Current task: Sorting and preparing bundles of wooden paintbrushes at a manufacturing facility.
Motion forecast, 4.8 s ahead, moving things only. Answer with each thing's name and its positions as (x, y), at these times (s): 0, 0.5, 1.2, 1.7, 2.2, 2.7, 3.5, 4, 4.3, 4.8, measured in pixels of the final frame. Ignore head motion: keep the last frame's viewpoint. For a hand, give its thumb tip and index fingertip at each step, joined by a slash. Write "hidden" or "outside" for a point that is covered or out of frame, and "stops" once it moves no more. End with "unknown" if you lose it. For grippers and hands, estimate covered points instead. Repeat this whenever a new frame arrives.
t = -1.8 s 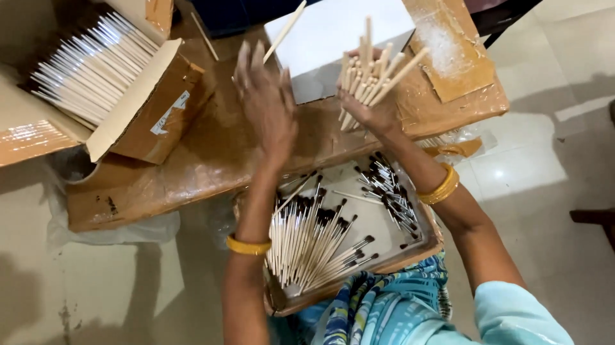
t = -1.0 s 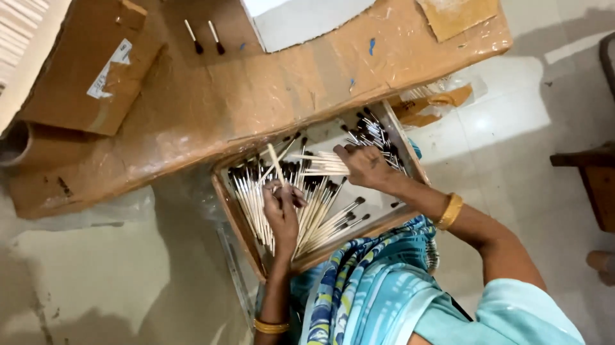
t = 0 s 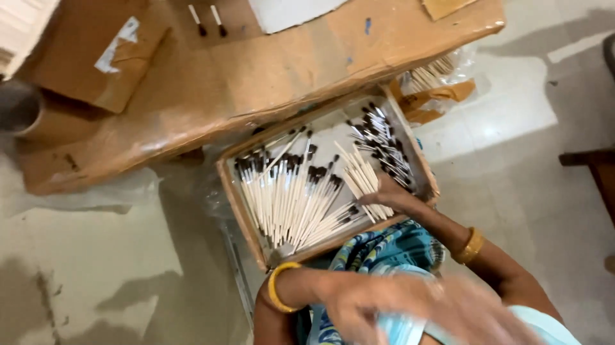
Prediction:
bundle of wooden brush handles: (364, 182) (369, 177) (329, 212) (343, 235) (347, 245) (324, 192) (328, 185) (331, 186) (325, 186) (325, 187)
left hand: (387, 344)/(449, 343) outside (336, 222)/(336, 206) (350, 236)/(353, 221) (327, 276)/(333, 262) (338, 197)/(336, 184) (340, 188)/(341, 182) (348, 189)/(341, 175) (341, 187)/(338, 179) (338, 188)/(333, 179)
right hand: (359, 200)/(355, 181) (368, 199)/(361, 171) (330, 232)/(330, 196) (331, 164)/(308, 168) (334, 219)/(322, 226) (390, 148)/(389, 142) (360, 195)/(343, 195) (362, 163)/(354, 170) (360, 201)/(336, 197) (356, 200)/(340, 196)

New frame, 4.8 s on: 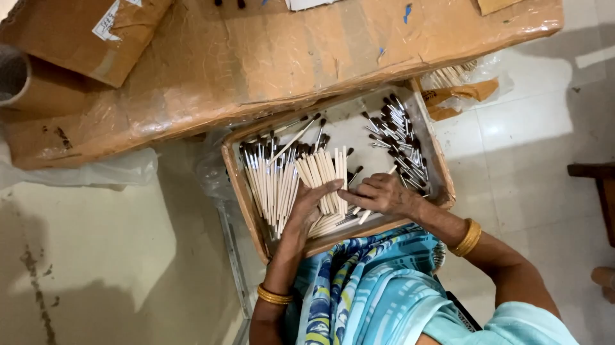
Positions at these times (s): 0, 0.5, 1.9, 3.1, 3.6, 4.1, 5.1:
bundle of wooden brush handles: (324, 180) (331, 187) (330, 190) (330, 198) (332, 202) (331, 201) (335, 204)
left hand: (338, 183)/(334, 172) (348, 190)/(339, 169) (345, 191)/(340, 177) (341, 202)/(340, 191) (349, 206)/(343, 190) (343, 201)/(342, 192) (350, 205)/(348, 194)
right hand: (356, 197)/(340, 192) (346, 178)/(343, 174) (366, 187)/(369, 183) (366, 219)/(341, 212) (351, 192)/(357, 173) (365, 217)/(346, 210) (354, 191)/(355, 183)

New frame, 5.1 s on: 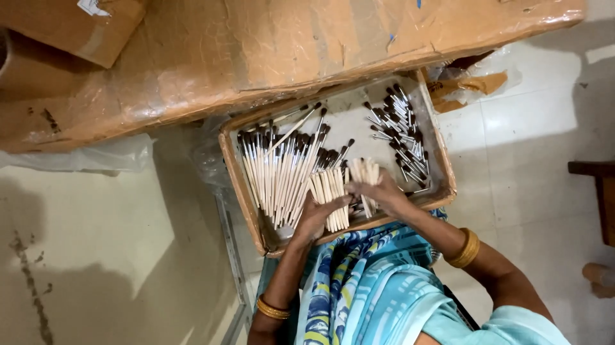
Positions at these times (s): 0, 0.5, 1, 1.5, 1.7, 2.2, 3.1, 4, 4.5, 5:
bundle of wooden brush handles: (332, 198) (333, 200) (327, 198) (331, 201) (329, 198) (327, 200) (327, 201) (336, 195) (325, 203) (344, 206)
left hand: (346, 200)/(345, 189) (348, 201)/(344, 186) (337, 198)/(342, 183) (338, 208)/(346, 183) (342, 204)/(344, 167) (336, 203)/(345, 181) (336, 202)/(345, 187) (341, 208)/(341, 189) (333, 214)/(340, 183) (333, 208)/(336, 184)
right hand: (352, 186)/(353, 177) (349, 186)/(347, 180) (377, 165)/(376, 160) (360, 209)/(348, 202) (356, 187)/(361, 177) (367, 194)/(362, 174) (360, 196)/(357, 179) (344, 198)/(348, 185) (355, 214)/(352, 193) (368, 215)/(339, 205)

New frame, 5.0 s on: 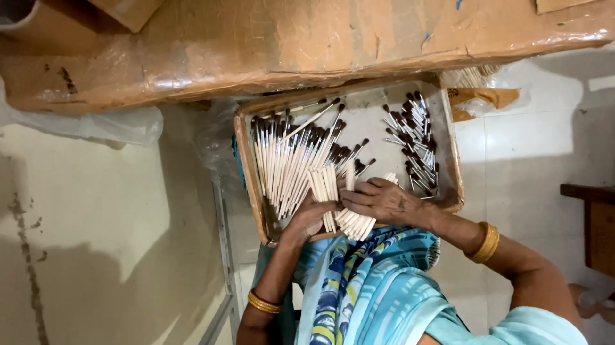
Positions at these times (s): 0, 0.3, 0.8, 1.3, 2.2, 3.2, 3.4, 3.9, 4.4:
bundle of wooden brush handles: (350, 204) (374, 187) (344, 185) (384, 185) (363, 212) (413, 98) (441, 27) (421, 7) (418, 2)
single wooden handle: hidden hidden hidden hidden hidden hidden hidden (426, 90) (383, 104)
left hand: (338, 205)/(342, 182) (333, 198)/(348, 170) (341, 200)/(342, 181) (338, 197)/(343, 172) (345, 204)/(360, 171) (427, 153)/(411, 76) (474, 81)/outside (433, 104)/(422, 72) (366, 124)/(373, 99)
right hand: (373, 214)/(346, 202) (361, 197)/(357, 183) (338, 192)/(341, 174) (373, 196)/(378, 170) (356, 201)/(349, 192) (392, 121)/(406, 80) (429, 75)/(448, 22) (406, 49)/(416, 5) (403, 48)/(405, 7)

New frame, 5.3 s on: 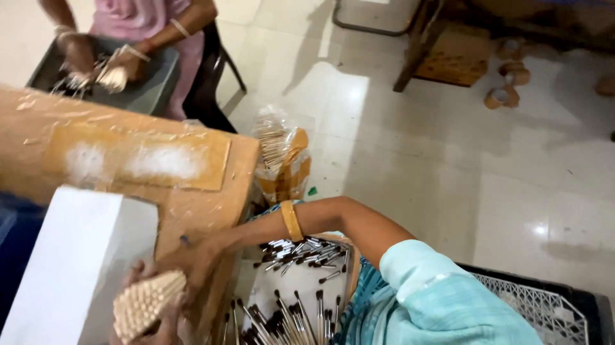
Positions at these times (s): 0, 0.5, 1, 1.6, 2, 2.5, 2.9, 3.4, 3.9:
bundle of wooden brush handles: (149, 303) (151, 296) outside (176, 276) (159, 233) (44, 234) (50, 242) (38, 197) (88, 129)
white cardboard box cover: (82, 268) (82, 268) (82, 268) (97, 242) (42, 233) outside outside (31, 242) (96, 243)
left hand: (176, 295)/(132, 278) (159, 277)/(118, 276) outside (118, 320)/outside outside outside outside outside (112, 304)/(10, 323)
right hand: (183, 305)/(147, 287) (196, 301)/(157, 288) outside (149, 290)/(159, 275) (123, 210)/(128, 201) (1, 238)/(15, 227) (11, 253)/(27, 242) outside (45, 122)/(59, 112)

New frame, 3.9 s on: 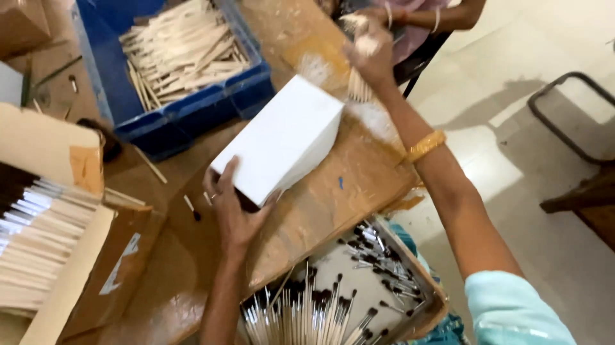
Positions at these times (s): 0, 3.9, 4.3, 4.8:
bundle of wooden brush handles: (362, 67) hidden (302, 324) (304, 331)
white cardboard box cover: (281, 142) (268, 170) stops
right hand: (346, 44)/(359, 43) (389, 262)/(389, 261) (375, 257)/(370, 240) (347, 248)/(340, 242)

